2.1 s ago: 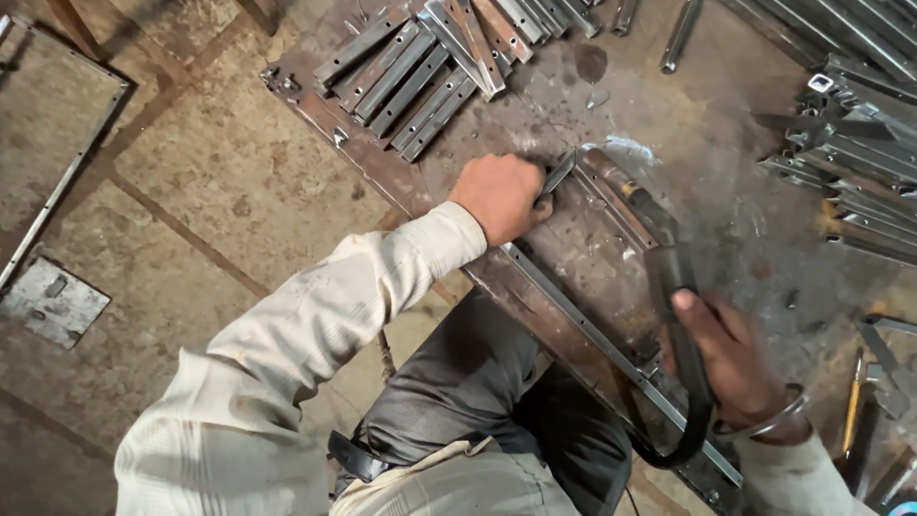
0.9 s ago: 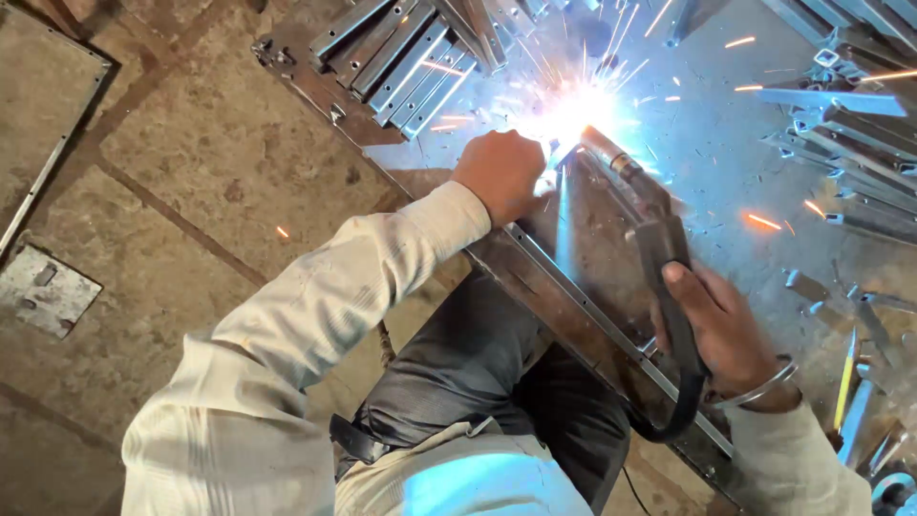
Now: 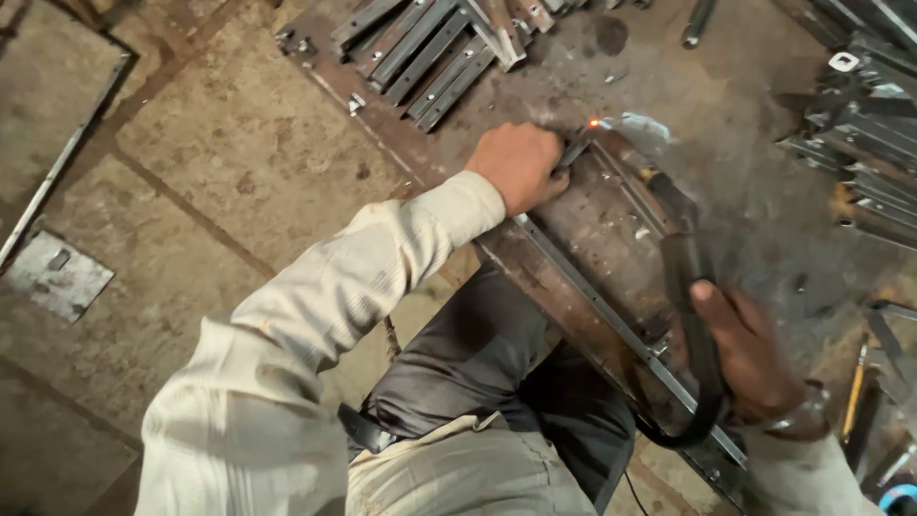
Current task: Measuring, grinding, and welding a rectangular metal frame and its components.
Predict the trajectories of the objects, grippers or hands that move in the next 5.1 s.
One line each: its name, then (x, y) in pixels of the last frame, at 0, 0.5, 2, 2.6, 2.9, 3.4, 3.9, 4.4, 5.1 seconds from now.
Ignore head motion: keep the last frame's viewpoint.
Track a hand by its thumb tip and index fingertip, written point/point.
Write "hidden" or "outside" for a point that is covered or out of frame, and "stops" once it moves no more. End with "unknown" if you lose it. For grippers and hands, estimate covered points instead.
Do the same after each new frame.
black MIG welding torch: (682, 258) (691, 308) (742, 262) stops
left hand: (563, 177)/(540, 165) (567, 175)/(542, 149) (513, 243)/(517, 216) (540, 214)/(526, 200) (537, 214)/(516, 203) (534, 205)/(518, 199) (568, 166)/(561, 142) (555, 158)/(558, 138) (556, 165)/(550, 136)
right hand: (701, 287)/(678, 314) (707, 347)/(694, 360) (555, 217)/(554, 214) (552, 209)/(550, 214) (551, 202)/(551, 212) (552, 212)/(549, 213) (518, 246)/(537, 203) (509, 245)/(531, 201) (505, 253)/(528, 198)

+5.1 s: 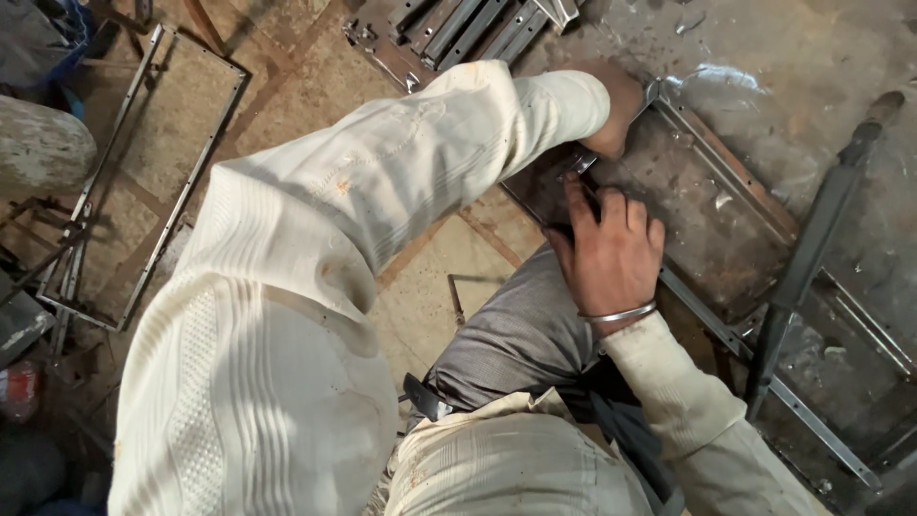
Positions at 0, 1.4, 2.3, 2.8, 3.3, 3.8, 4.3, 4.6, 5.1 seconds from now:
black MIG welding torch: (824, 218) hidden (685, 292) (675, 283) (705, 302) (705, 324) (689, 317) (684, 313) (733, 290)
left hand: (607, 152)/(601, 124) (598, 151)/(593, 128) (597, 149)/(592, 132) (618, 137)/(600, 120) (643, 104)/(606, 89) (577, 319)/(548, 318) (437, 343)/(421, 343) (381, 362)/(370, 365) (348, 381)/(336, 387)

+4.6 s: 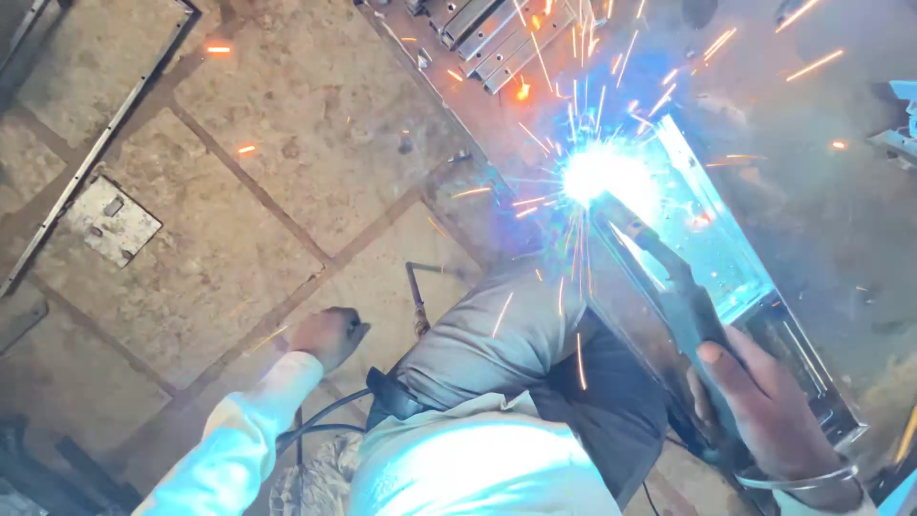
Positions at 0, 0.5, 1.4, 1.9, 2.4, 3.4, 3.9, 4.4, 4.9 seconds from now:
black MIG welding torch: (691, 310) (738, 292) (730, 258) (744, 263) (833, 451) (714, 447) (734, 425) (724, 404) (741, 411)
left hand: (367, 327)/(354, 329) (326, 341)/(312, 345) (331, 337)/(321, 339) (338, 327)/(330, 328) (552, 329)/(542, 315) (705, 369)/(760, 335) (712, 364)/(737, 334) (713, 361)/(736, 335) (760, 333)/(738, 308)
right hand: (706, 347)/(684, 350) (750, 322)/(725, 354) (740, 287)/(714, 307) (758, 295)/(727, 306) (821, 494)/(771, 475) (712, 488)/(701, 463) (736, 463)/(709, 457) (729, 444)/(709, 433) (731, 441)/(710, 431)

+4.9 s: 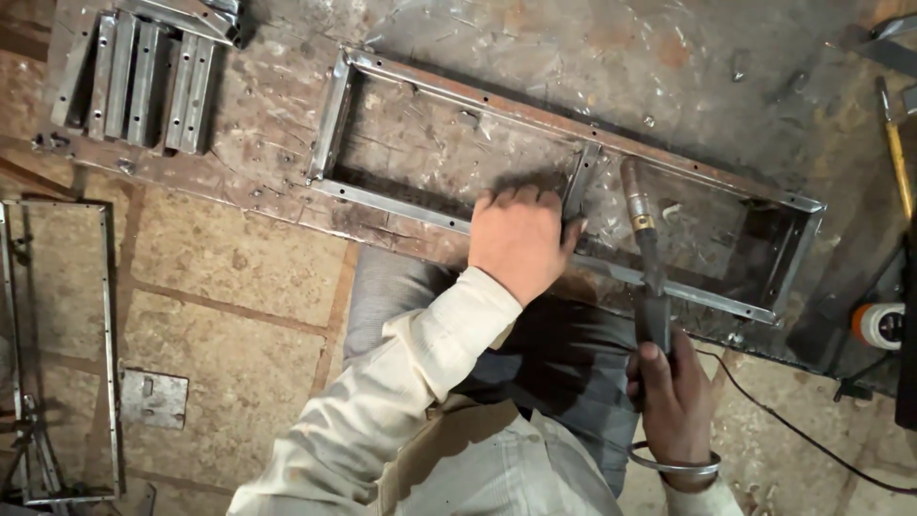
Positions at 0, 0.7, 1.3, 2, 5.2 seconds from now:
black MIG welding torch: (653, 301) (634, 297) (641, 309) (729, 323) (840, 310)
left hand: (583, 225)/(548, 216) (577, 225)/(547, 216) (576, 223)/(544, 215) (605, 232)/(582, 154) (565, 284)/(576, 226)
right hand: (649, 342)/(640, 338) (634, 345)/(630, 335) (634, 342)/(630, 319) (713, 358)/(696, 345) (836, 320)/(843, 325)

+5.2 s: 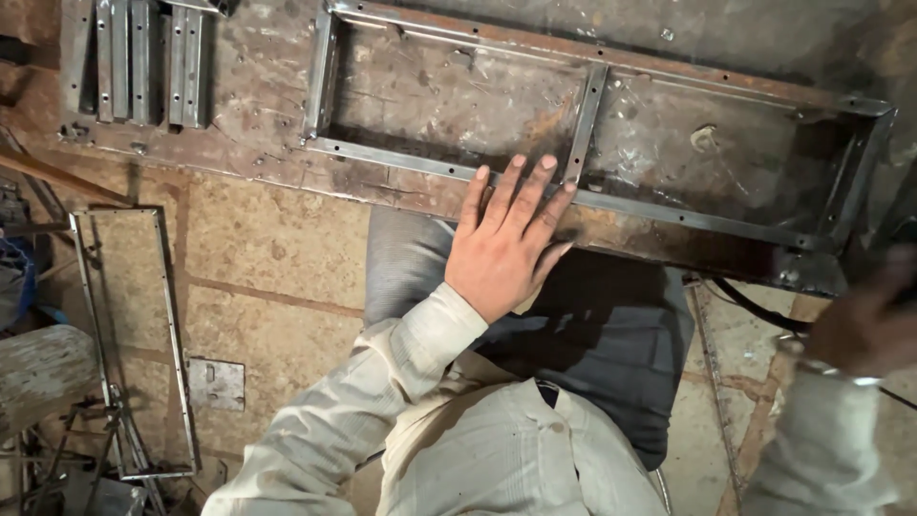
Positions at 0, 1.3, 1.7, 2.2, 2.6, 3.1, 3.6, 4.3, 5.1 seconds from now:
black MIG welding torch: (896, 251) outside stops
left hand: (566, 247)/(568, 183) (573, 237)/(561, 185) (548, 149)/(536, 132) (603, 142)/(556, 141) (595, 151)/(547, 143) (577, 178)/(542, 151) (592, 164)/(544, 131) (603, 113)/(576, 101) (579, 112)/(562, 103)
right hand: (896, 266)/(907, 271) (690, 140)/(703, 126) (702, 154)/(718, 148) (709, 148)/(725, 150) (707, 147)/(723, 149) (706, 146)/(719, 142) (702, 146)/(720, 145) (708, 139)/(723, 139) (709, 137)/(720, 132)

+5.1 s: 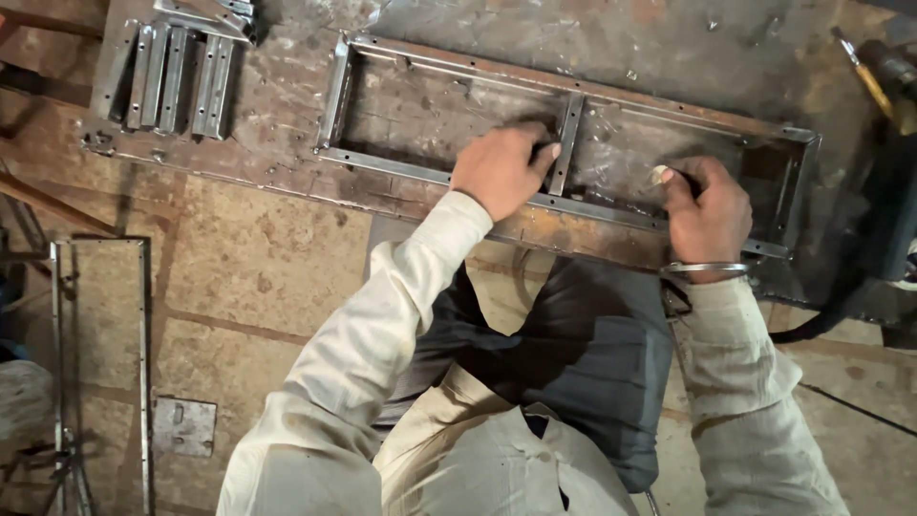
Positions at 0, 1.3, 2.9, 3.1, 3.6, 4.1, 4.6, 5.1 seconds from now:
metal-handled hammer: outside outside outside outside outside (864, 349) (638, 254) (614, 241)
left hand: (557, 148)/(543, 142) (563, 191)/(523, 159) outside (580, 59)/outside (548, 227)/(558, 176) (541, 182)/(530, 150) (565, 146)/(537, 149) (565, 148)/(531, 154)
right hand: (667, 173)/(676, 169) (654, 168)/(682, 162) (830, 300)/(868, 296) (833, 308)/(873, 304) (902, 242)/outside (899, 315)/(852, 323) (638, 312)/(662, 289) (620, 300)/(642, 269)

